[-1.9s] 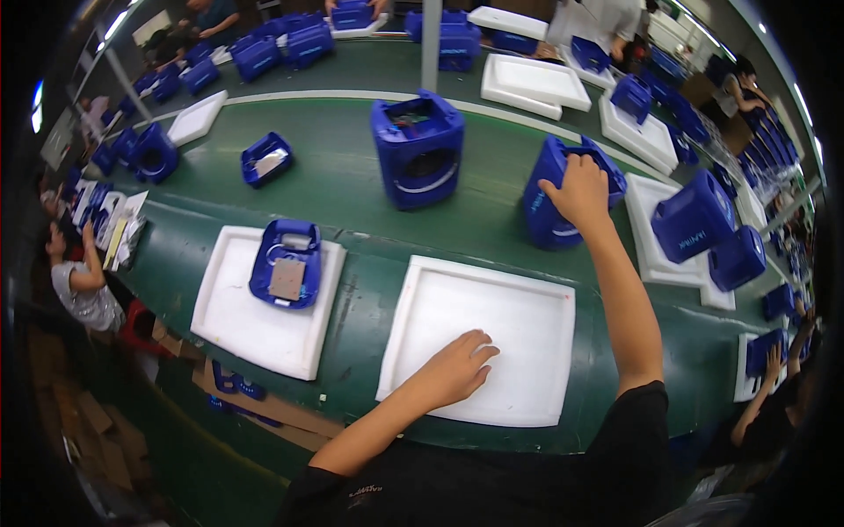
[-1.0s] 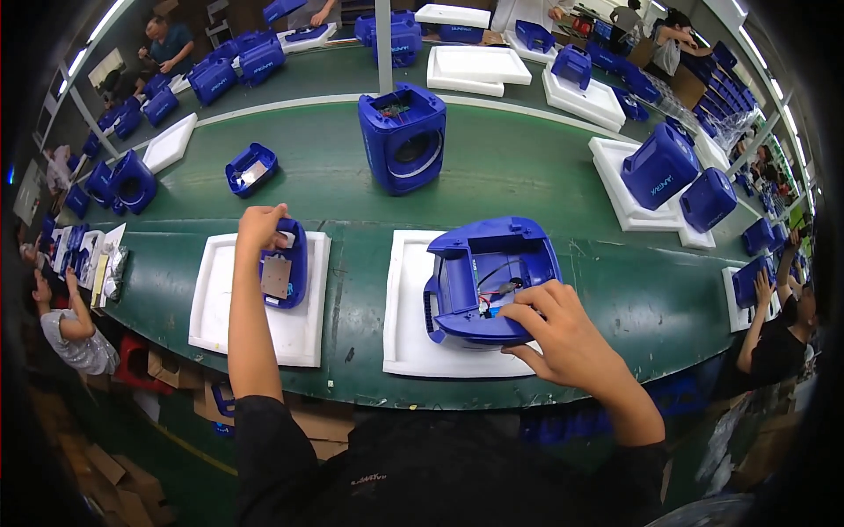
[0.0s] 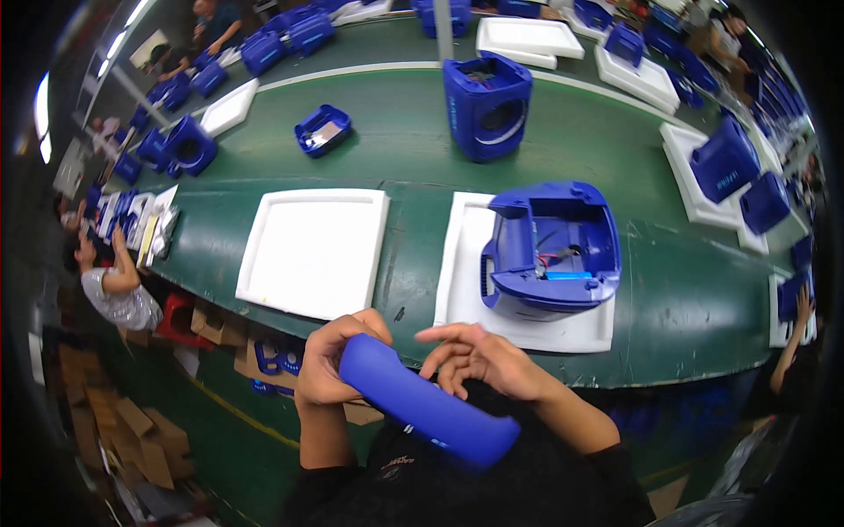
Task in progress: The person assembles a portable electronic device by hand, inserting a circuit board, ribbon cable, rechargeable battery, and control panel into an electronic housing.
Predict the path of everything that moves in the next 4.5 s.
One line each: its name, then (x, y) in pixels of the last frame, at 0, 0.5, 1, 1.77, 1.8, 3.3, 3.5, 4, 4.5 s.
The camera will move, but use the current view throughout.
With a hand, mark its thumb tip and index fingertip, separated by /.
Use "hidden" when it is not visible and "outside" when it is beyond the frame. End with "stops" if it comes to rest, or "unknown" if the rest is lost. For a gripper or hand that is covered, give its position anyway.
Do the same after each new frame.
blue control panel cover: (429, 401) (409, 412) (397, 406) (426, 390) (429, 391) (550, 324) (549, 324) (546, 316) (545, 314)
left hand: (372, 385)/(371, 343) (384, 398)/(375, 373) (368, 384)/(364, 351) (394, 384)/(401, 351) (398, 385)/(405, 352) (501, 335)/(517, 265) (500, 334)/(517, 264) stops
right hand: (470, 324)/(426, 330) (462, 402)/(437, 407) (465, 359)/(454, 347) (476, 349)/(464, 330) (481, 353)/(468, 332) (538, 247)/(542, 258) (538, 248)/(540, 260) (539, 241)/(543, 248) (537, 241)/(545, 252)

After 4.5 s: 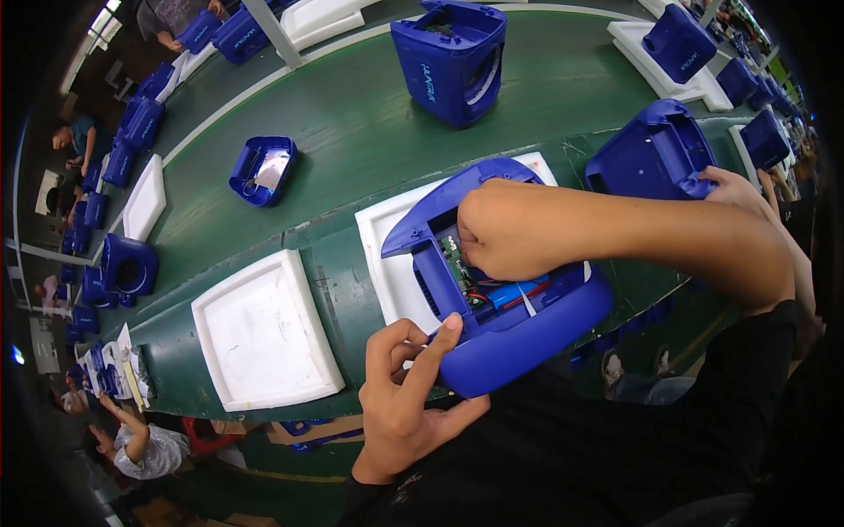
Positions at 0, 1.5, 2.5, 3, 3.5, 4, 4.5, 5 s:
blue control panel cover: (525, 336) (523, 331) (520, 324) (509, 260) (469, 223) (466, 225) (462, 235) (473, 229)
left hand: (473, 383)/(455, 316) (472, 378)/(456, 307) (468, 372)/(452, 304) (432, 277)/(377, 227) (389, 226)/(364, 203) (395, 233)/(380, 207) (392, 238)/(380, 211) (393, 226)/(392, 202)
right hand: (479, 249)/(496, 255) (480, 246)/(497, 255) (521, 210)/(531, 198) (604, 233)/(576, 187) (537, 205)/(519, 175) (536, 214)/(524, 180) (535, 225)/(531, 177) (547, 220)/(545, 178)

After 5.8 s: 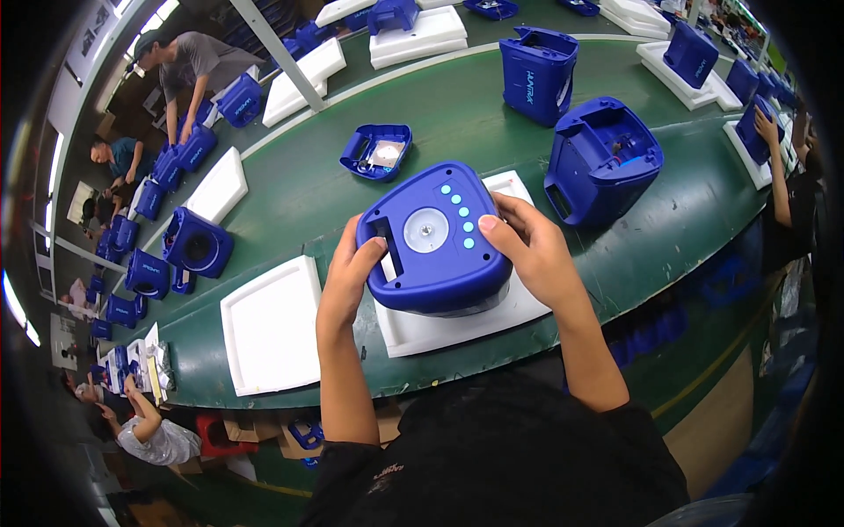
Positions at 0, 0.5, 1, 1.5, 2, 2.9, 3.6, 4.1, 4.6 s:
blue speaker housing: (440, 263) (467, 259) (491, 252) (290, 200) (291, 163) stops
blue control panel cover: (429, 233) (454, 220) (486, 221) (240, 159) (256, 132) stops
blue speaker housing: (538, 75) (538, 75) (538, 75) (538, 75) (538, 75) (570, 68) (367, 223) (380, 274) (380, 274)
blue control panel cover: (376, 152) (376, 152) (376, 152) (376, 152) (376, 152) (383, 132) (261, 347) (259, 430) (309, 416)
left hand: (379, 237)/(380, 214) (414, 178)/(407, 178) (445, 175)/(446, 167) (275, 270)/(269, 264) (398, 268)/(395, 250) (387, 156)/(392, 137) (292, 349)/(285, 331) (323, 421)/(302, 431) (358, 422)/(352, 429)
right hand: (484, 219)/(488, 199) (532, 177)/(514, 183) (580, 184)/(555, 180) (308, 115)/(315, 129) (283, 118)/(311, 134) (575, 65)/(574, 39) (418, 261)/(378, 220) (389, 380)/(379, 358) (373, 398)/(364, 367)

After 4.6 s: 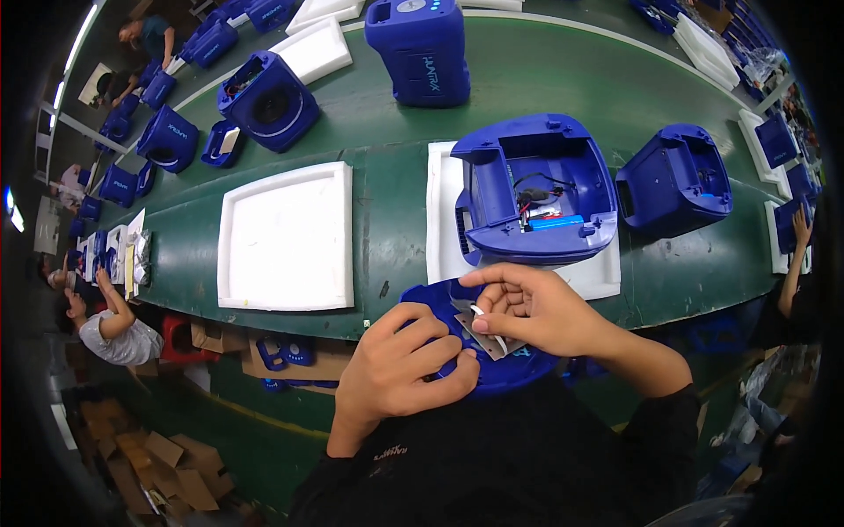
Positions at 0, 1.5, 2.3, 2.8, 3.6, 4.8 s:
blue control panel cover: (477, 337) (561, 227) (559, 217) (560, 218) (558, 231) (560, 231)
left hand: (460, 354)/(467, 362) (474, 275)/(460, 230) (498, 278)/(470, 245) (492, 277)/(472, 245) (514, 299)/(466, 249) (520, 303)/(472, 248)
right hand: (480, 327)/(465, 290) (519, 149)/(514, 151) (537, 196)/(548, 208) (535, 197)/(541, 207) (531, 199)/(535, 209) (535, 204)/(545, 215)

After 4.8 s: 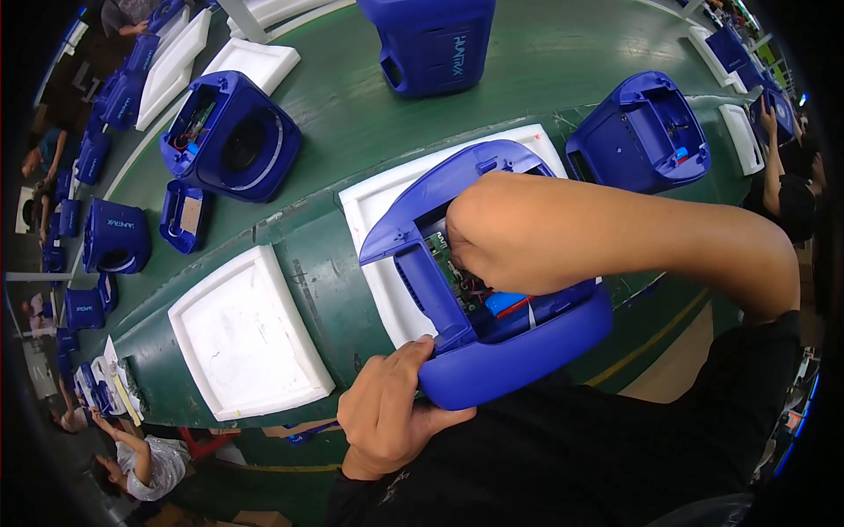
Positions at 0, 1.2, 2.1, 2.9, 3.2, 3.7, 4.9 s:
blue speaker housing: (462, 240) (462, 240) (444, 230) (457, 260) (460, 265) (470, 277) (461, 280)
blue control panel cover: (516, 349) (516, 339) (510, 344) (519, 354) (519, 358) (527, 362) (521, 367)
left hand: (490, 388)/(418, 342) (444, 368)/(417, 341) (453, 395)/(391, 336) (460, 398)/(408, 338) (459, 403)/(410, 339) (463, 405)/(418, 345) (461, 414)/(412, 353)
right hand: (482, 258)/(498, 261) (613, 293)/(603, 267) (585, 342)/(582, 289) (480, 192)/(457, 152) (490, 209)/(479, 174) (487, 199)/(484, 183) (499, 236)/(468, 218)

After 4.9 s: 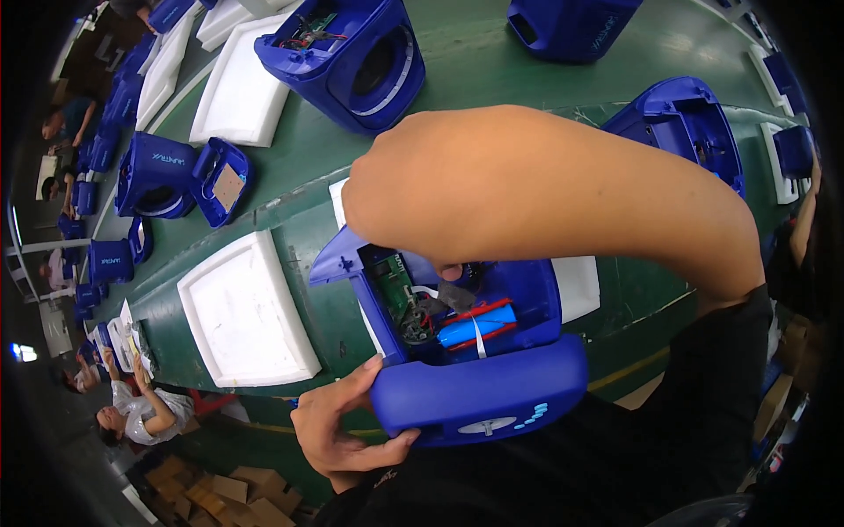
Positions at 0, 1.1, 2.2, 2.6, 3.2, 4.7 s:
blue speaker housing: (446, 283) (444, 286) (430, 305) (425, 304) (418, 310) (412, 368)
blue control panel cover: (479, 393) (475, 396) (465, 404) (458, 412) (448, 411) (390, 400)
left hand: (414, 424)/(368, 365) (401, 422)/(363, 365) (401, 425)/(359, 375) (395, 428)/(357, 376) (387, 430)/(359, 379) (279, 394)/(250, 314)
right hand: (474, 257)/(442, 234) (429, 222)/(415, 199) (460, 262)/(363, 217) (450, 273)/(355, 224) (464, 273)/(356, 233) (547, 494)/(571, 344)

